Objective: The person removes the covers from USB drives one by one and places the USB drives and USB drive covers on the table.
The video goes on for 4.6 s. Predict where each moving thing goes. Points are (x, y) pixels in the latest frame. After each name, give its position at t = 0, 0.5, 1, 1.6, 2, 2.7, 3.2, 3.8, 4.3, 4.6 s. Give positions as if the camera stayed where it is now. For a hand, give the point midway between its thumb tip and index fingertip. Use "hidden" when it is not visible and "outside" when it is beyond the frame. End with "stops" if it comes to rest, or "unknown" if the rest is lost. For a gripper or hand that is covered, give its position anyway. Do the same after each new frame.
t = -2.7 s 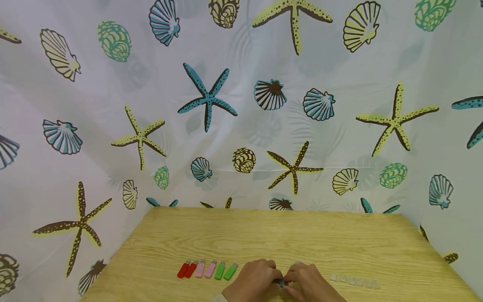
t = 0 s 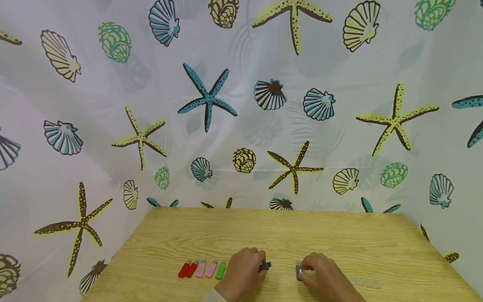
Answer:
gray USB drive: (264, 266) (257, 263) (244, 260) (244, 264) (245, 266) (244, 267) (242, 273) stops
clear USB cover: (302, 271) (308, 269) (314, 267) (325, 263) (324, 267) hidden hidden hidden hidden hidden
left hand: (266, 262) (257, 259) (245, 256) (244, 261) (243, 262) (244, 263) (242, 260) (244, 258) (258, 261) (269, 262)
right hand: (298, 267) (303, 265) (309, 264) (320, 258) (320, 263) (321, 270) (321, 270) (320, 270) (315, 268) (307, 272)

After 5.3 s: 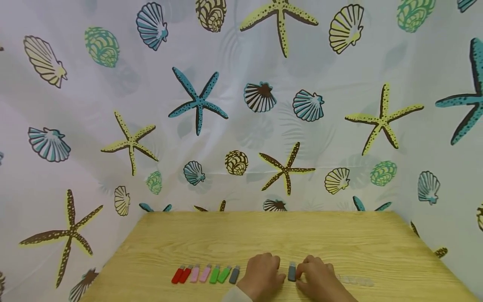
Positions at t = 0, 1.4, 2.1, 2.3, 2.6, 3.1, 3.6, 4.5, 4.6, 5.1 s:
gray USB drive: (292, 273) (295, 270) (291, 273) (288, 274) (283, 278) (277, 280) stops
clear USB cover: (292, 264) (297, 265) (295, 269) (292, 272) (289, 277) (284, 279) (285, 281) (283, 283) stops
left hand: (280, 267) (294, 266) (286, 268) (283, 269) (279, 272) (275, 275) (277, 276) (280, 278) stops
right hand: (294, 276) (298, 274) (294, 272) (292, 271) (288, 272) (282, 276) (282, 278) stops

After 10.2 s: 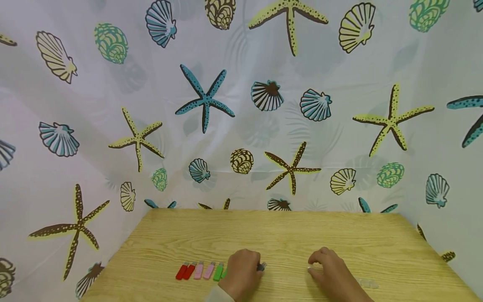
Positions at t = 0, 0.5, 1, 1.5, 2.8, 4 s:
gray USB drive: (260, 268) (251, 260) (251, 266) (253, 271) (250, 270) (246, 274)
clear USB cover: (310, 266) (320, 262) hidden hidden hidden hidden
left hand: (262, 265) (254, 259) (252, 266) (253, 271) (250, 265) (251, 246)
right hand: (305, 262) (315, 258) (311, 267) (311, 270) (312, 270) (310, 264)

